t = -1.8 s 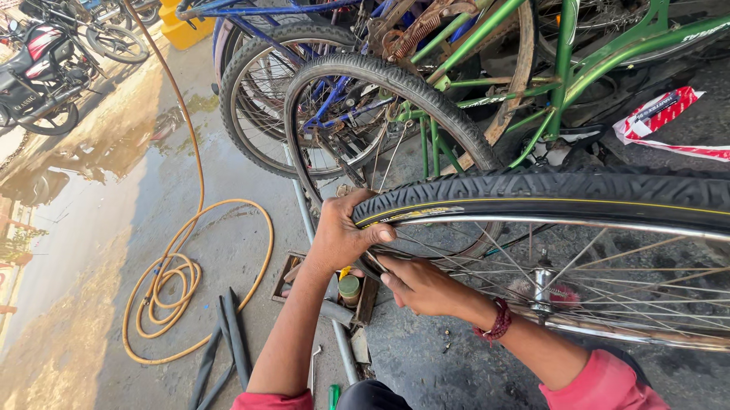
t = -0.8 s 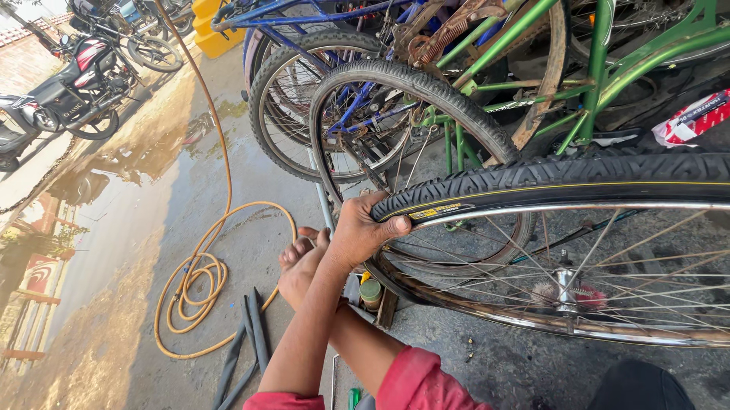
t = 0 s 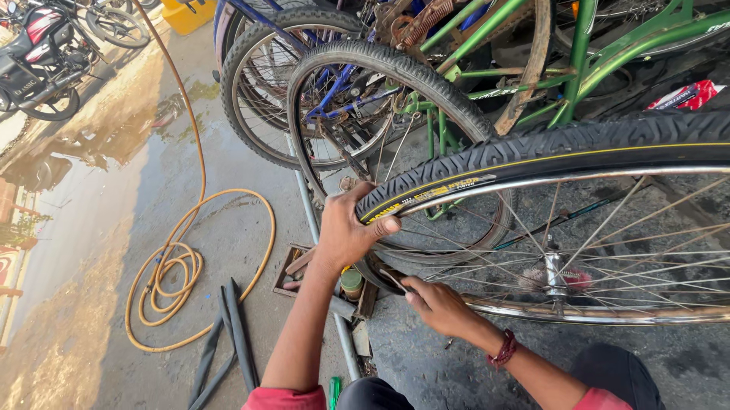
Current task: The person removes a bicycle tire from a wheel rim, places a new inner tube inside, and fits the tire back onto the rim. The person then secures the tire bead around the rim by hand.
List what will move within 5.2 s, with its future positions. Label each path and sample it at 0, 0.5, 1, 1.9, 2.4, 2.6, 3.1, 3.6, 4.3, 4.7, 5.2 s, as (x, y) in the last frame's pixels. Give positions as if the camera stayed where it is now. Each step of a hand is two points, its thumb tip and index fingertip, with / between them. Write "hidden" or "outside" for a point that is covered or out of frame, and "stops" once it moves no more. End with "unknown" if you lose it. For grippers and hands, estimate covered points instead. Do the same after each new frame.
bicycle wheel with black, yellow-lettered tire: (552, 233) (551, 225) (553, 242) (554, 256) (543, 251) (546, 243) (543, 244) (548, 245) (561, 249) (549, 239) (556, 225)
metal tire lever: (392, 280) (371, 270) hidden hidden (394, 271) (379, 266) (383, 273) (386, 279) hidden hidden (319, 294)
left hand: (408, 229)/(381, 192) (389, 224)/(372, 212) (398, 223)/(382, 215) (409, 228)/(392, 212) (394, 235)/(366, 202) (397, 228)/(366, 212) (403, 232)/(369, 218) (395, 233)/(376, 223) (413, 233)/(384, 232) (427, 277)/(402, 215) (425, 275)/(399, 256)
right hand: (406, 295)/(405, 282) (378, 290)/(370, 273) (303, 256)/(281, 253) (309, 232)/(287, 245) (399, 289)/(400, 286) (379, 272)/(370, 266) (385, 289)/(387, 285) (392, 291)/(389, 294) (327, 213)/(306, 221) (324, 327)/(334, 312) (307, 296)/(311, 264)

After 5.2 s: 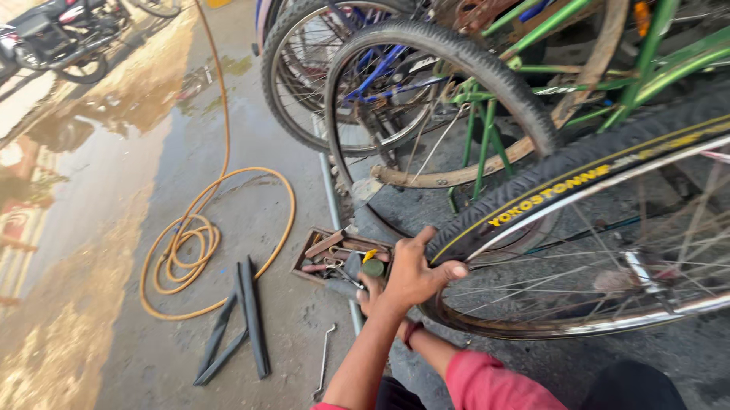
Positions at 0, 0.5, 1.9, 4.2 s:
bicycle wheel with black, yellow-lettered tire: (622, 233) (634, 244) (694, 238) (545, 226)
left hand: (469, 271)/(439, 249) (508, 228)/(472, 177) (510, 175)/(485, 129) (497, 149)/(478, 130)
right hand: (339, 279)/(345, 247) (605, 259)/(634, 203) outside/(726, 39) (464, 333)/(456, 324)

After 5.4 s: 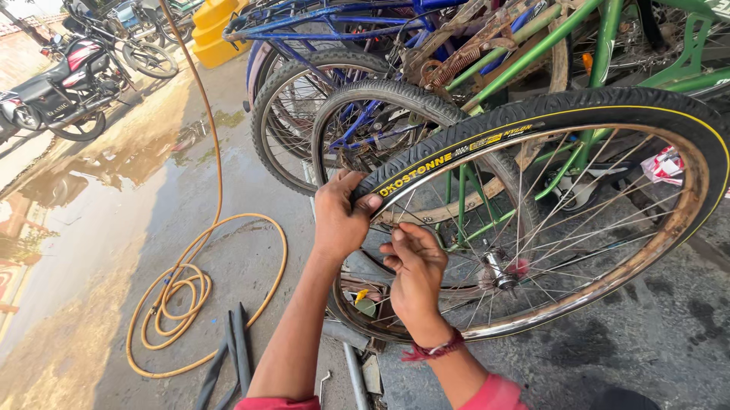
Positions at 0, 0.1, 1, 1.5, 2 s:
small metal valve nut: (394, 228) (392, 228) (376, 231) (404, 254) (388, 235)
left hand: (377, 198)/(369, 179) (372, 205)/(363, 188) (369, 211)/(358, 196) stops
right hand: (400, 235)/(403, 226) (395, 232)/(399, 225) (378, 234)/(385, 221) (413, 246)/(403, 249) (393, 242)/(391, 234)

